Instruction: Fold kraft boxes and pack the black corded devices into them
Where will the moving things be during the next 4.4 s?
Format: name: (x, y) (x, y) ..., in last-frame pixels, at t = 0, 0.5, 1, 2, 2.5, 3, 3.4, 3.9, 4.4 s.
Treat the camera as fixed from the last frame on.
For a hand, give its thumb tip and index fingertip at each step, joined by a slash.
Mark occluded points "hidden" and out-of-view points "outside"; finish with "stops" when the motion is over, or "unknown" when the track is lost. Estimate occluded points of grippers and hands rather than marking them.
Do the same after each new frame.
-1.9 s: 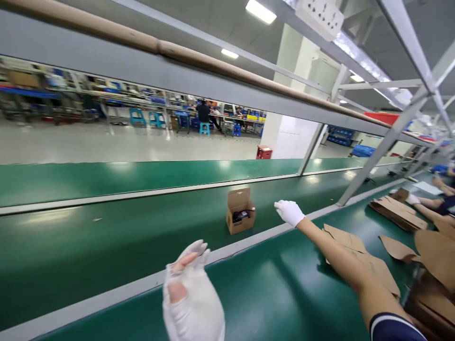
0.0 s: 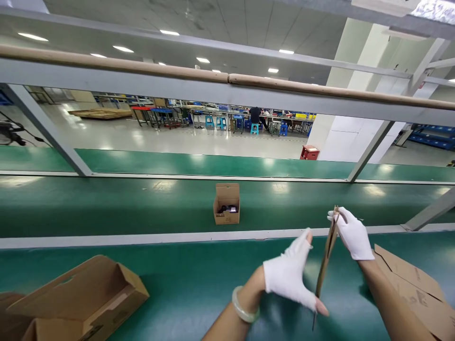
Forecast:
kraft box: (349, 270) (307, 253) (297, 248) (290, 262) (293, 261) (301, 268) (304, 266) (274, 254) (268, 240)
left hand: (320, 308)/(304, 229) (296, 254)/(291, 221) (290, 246)/(290, 225) (292, 256)/(276, 216) (293, 269)/(287, 244) (300, 280)/(293, 254) (301, 284)/(297, 261) (266, 230)/(261, 219) (287, 252)/(280, 223)

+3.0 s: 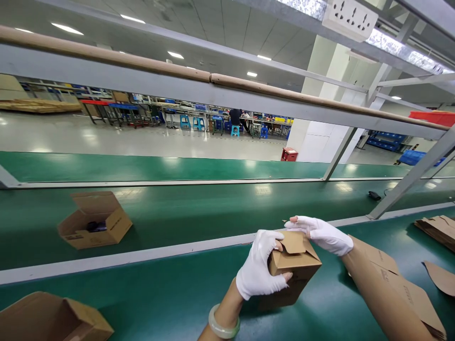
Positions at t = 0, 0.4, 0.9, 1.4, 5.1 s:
kraft box: (293, 265) (295, 264) (269, 254) (269, 238) hidden
left hand: (288, 278)/(281, 253) (290, 281)/(285, 259) (254, 232)/(248, 222) (276, 252)/(266, 224) unknown
right hand: (305, 236)/(288, 221) (291, 255)/(276, 232) (295, 265)/(283, 244) (298, 240)/(284, 239) unknown

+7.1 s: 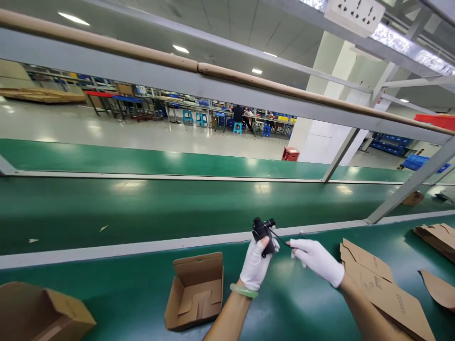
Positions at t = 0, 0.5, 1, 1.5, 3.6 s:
black corded device: (264, 235) (272, 242) (270, 239) (293, 265) (29, 232)
left hand: (267, 236)/(269, 232) (281, 248)/(278, 237) (280, 244)/(274, 234) (304, 283)/(295, 251) outside/(296, 309)
right hand: (295, 249)/(285, 250) (310, 263)/(293, 265) (303, 251)/(294, 254) (291, 236)/(286, 241) (302, 222)/(306, 219)

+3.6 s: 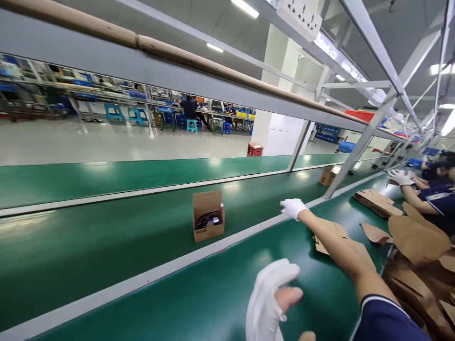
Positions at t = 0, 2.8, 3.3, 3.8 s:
kraft box: (343, 246) (216, 246) (247, 247) (261, 270)
left hand: (318, 333)/(307, 290) (244, 259)/(226, 227) (256, 280)/(241, 221) (265, 282)/(253, 249)

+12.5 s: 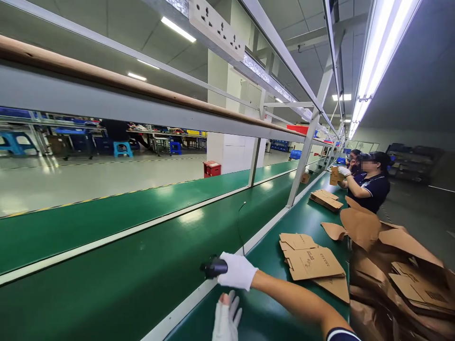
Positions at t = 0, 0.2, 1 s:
black corded device: (215, 268) (220, 308) (208, 326)
left hand: (224, 295)/(229, 289) (218, 297)/(222, 291) (199, 321)/(205, 304)
right hand: (219, 282)/(220, 270) (232, 335)/(227, 304) (244, 300)/(240, 313)

